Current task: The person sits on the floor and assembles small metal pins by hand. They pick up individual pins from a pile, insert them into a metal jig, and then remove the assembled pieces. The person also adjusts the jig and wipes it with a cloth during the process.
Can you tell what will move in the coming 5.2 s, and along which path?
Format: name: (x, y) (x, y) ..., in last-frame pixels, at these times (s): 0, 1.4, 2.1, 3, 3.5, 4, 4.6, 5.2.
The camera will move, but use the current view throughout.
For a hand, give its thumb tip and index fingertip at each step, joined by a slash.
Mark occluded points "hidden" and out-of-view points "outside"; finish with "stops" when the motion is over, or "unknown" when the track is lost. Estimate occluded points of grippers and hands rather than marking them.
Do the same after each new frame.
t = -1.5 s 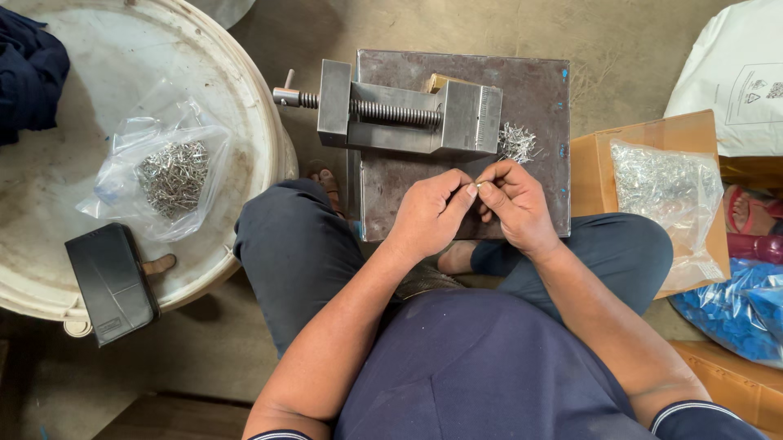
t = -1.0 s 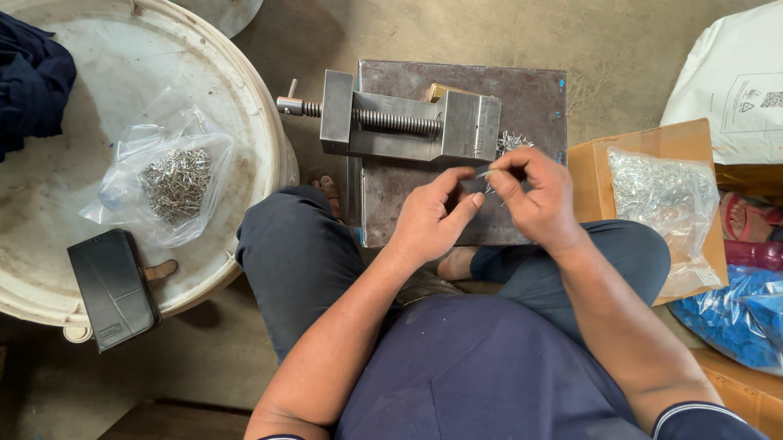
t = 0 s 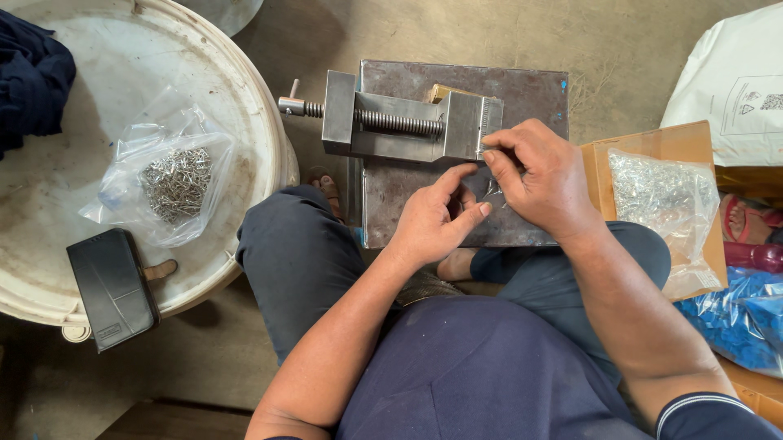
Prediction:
small metal pin: hidden (498, 203) (484, 197) (483, 171) (483, 153) (481, 153) hidden hidden
left hand: (487, 210)/(478, 169) (466, 191)/(459, 176) (481, 204)/(485, 200) (485, 209)/(478, 172) (487, 211)/(478, 173) (487, 209)/(478, 171) (487, 214)/(478, 178) (491, 219)/(481, 186)
right hand: (489, 153)/(491, 144) (500, 208)/(504, 203) (498, 198)/(496, 202) (493, 174)/(498, 168) (492, 150)/(499, 148) (488, 153)/(493, 150) (510, 190)/(519, 189) (503, 228)/(499, 230)

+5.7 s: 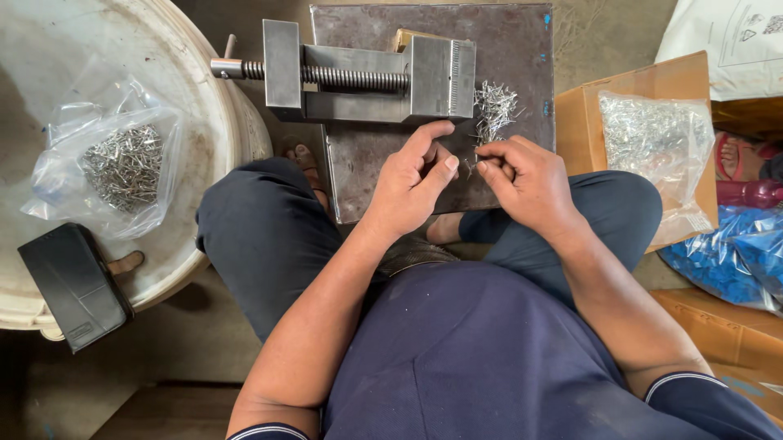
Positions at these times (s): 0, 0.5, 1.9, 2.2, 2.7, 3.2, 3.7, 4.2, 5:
small metal pin: (475, 159) (470, 160) (462, 110) (459, 111) hidden hidden hidden hidden hidden
small metal pin: hidden hidden hidden hidden hidden (470, 159) (471, 160) (472, 160) (456, 116)
left hand: (453, 163)/(451, 130) (464, 169)/(456, 136) (468, 173)/(457, 128) (469, 173)/(458, 129) (467, 175)/(458, 129) (461, 168)/(452, 159) (472, 176)/(470, 171) (469, 173)/(468, 170) (470, 173)/(464, 130)
right hand: (481, 166)/(481, 152) (478, 162)/(481, 155) (475, 109)/(476, 104) (468, 110)/(471, 105) (501, 135)/(506, 123) (476, 164)/(480, 154) (478, 157)/(483, 153) (480, 164)/(480, 155) (463, 119)/(462, 111)

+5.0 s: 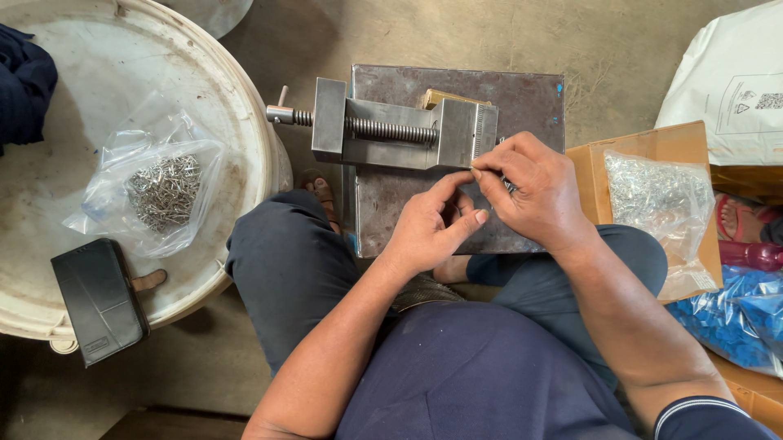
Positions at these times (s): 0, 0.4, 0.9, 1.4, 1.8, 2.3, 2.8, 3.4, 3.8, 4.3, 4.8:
steel vise jig: (403, 131) (403, 131) (403, 131) (403, 131) (403, 131) (392, 129) (414, 175) (399, 166) (412, 154) (419, 144) (436, 134)
brass hexagonal bar: (450, 97) (450, 97) (450, 97) (450, 97) (450, 97) (450, 97) (450, 97) (450, 97) (450, 97) (450, 97) (445, 122)
left hand: (483, 217)/(478, 178) (482, 219)/(474, 179) (483, 215)/(474, 188) (470, 189)/(460, 186) (272, 75)/(279, 98) (303, 39)/(290, 54) (303, 114)/(283, 128) (295, 108)/(284, 126) (300, 80)/(290, 89) (317, 76)/(304, 101) (467, 119)/(439, 57)
right hand: (479, 169)/(478, 162) (499, 180)/(501, 166) (503, 218)/(504, 206) (515, 222)/(516, 211) (523, 221)/(523, 212) (519, 223)/(518, 214) (453, 225)/(466, 145) (437, 192)/(435, 149) (427, 184)/(429, 129) (445, 163)/(444, 113) (496, 146)/(464, 115)

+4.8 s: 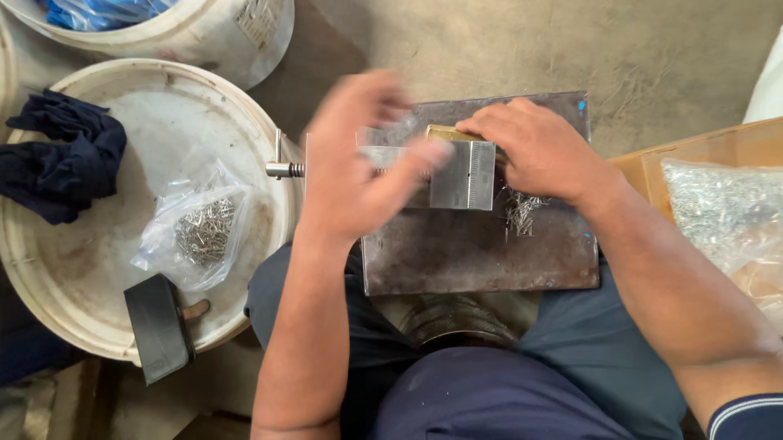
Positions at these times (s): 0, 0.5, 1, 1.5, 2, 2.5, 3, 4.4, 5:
brass hexagonal bar: (456, 132) (553, 69) (528, 116) (545, 136) (503, 149) (502, 152) (497, 157) (500, 200) (517, 158)
left hand: (431, 155)/(396, 95) (461, 220)/(455, 135) (454, 229)/(456, 137) (454, 221)/(452, 145) (453, 219)/(447, 155) (450, 220)/(449, 144) (443, 218)/(448, 145) (447, 219)/(449, 145) (456, 218)/(465, 144)
right hand: (505, 157)/(465, 129) (563, 85)/(535, 75) (522, 103)/(531, 95) (496, 138)/(527, 113) (466, 162)/(486, 137) (479, 171)/(500, 122) (483, 175)/(491, 135) (485, 213)/(490, 185) (493, 173)/(511, 135)

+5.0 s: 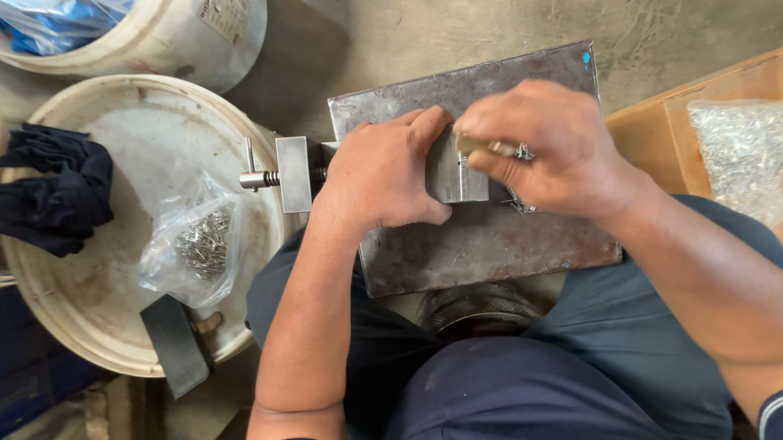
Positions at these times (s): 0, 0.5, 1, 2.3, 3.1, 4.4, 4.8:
steel vise jig: (382, 171) (393, 167) (386, 174) (388, 207) (401, 209) (425, 179) (422, 179)
brass hexagonal bar: (489, 147) (506, 129) (485, 118) (428, 114) stops
left hand: (439, 213)/(440, 132) (455, 222)/(447, 125) (457, 225)/(446, 124) outside (344, 253)/(324, 245) (278, 161)/(270, 140) (272, 147)/(275, 135)
right hand: (467, 164)/(474, 125) (485, 153)/(508, 110) (462, 134)/(470, 84) (421, 199)/(422, 117) (462, 216)/(475, 107) (465, 216)/(502, 96) (462, 216)/(501, 96)

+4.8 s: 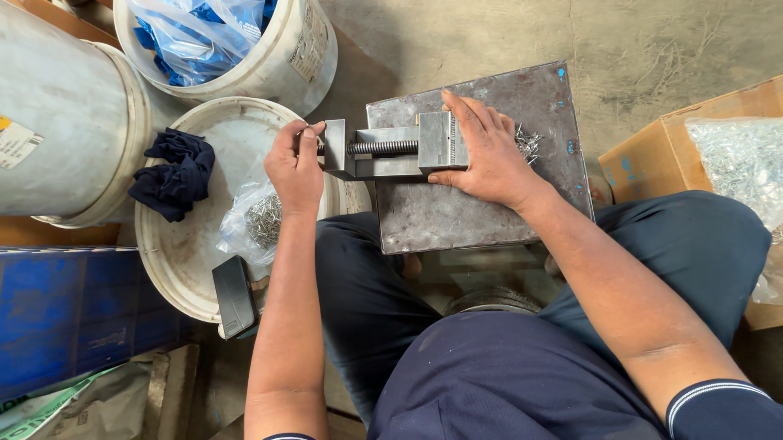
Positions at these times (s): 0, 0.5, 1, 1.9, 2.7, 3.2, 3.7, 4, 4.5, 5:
steel vise jig: (396, 148) (395, 148) (392, 146) (374, 143) (386, 138) (386, 138) (386, 138) (386, 138) (386, 138) (394, 150)
handful of metal pins: hidden hidden hidden (439, 182) (435, 188) (423, 209) (267, 215) hidden hidden hidden
left hand: (308, 130)/(311, 125) (317, 124)/(320, 125) (320, 130)/(312, 126) (394, 148)/(455, 155) (429, 170)/(445, 172) (417, 185)/(429, 190) (265, 209)/(269, 210) (260, 197)/(262, 205) (247, 198)/(243, 209) (298, 127)/(314, 139)
right hand: (431, 184)/(448, 94) (430, 185)/(446, 94) (430, 183)/(443, 92) (435, 201)/(426, 129) (497, 168)/(518, 114) (520, 167)/(539, 127) (540, 158)/(542, 152) (558, 153)/(553, 153) (529, 157)/(530, 153) (522, 172)/(524, 161)

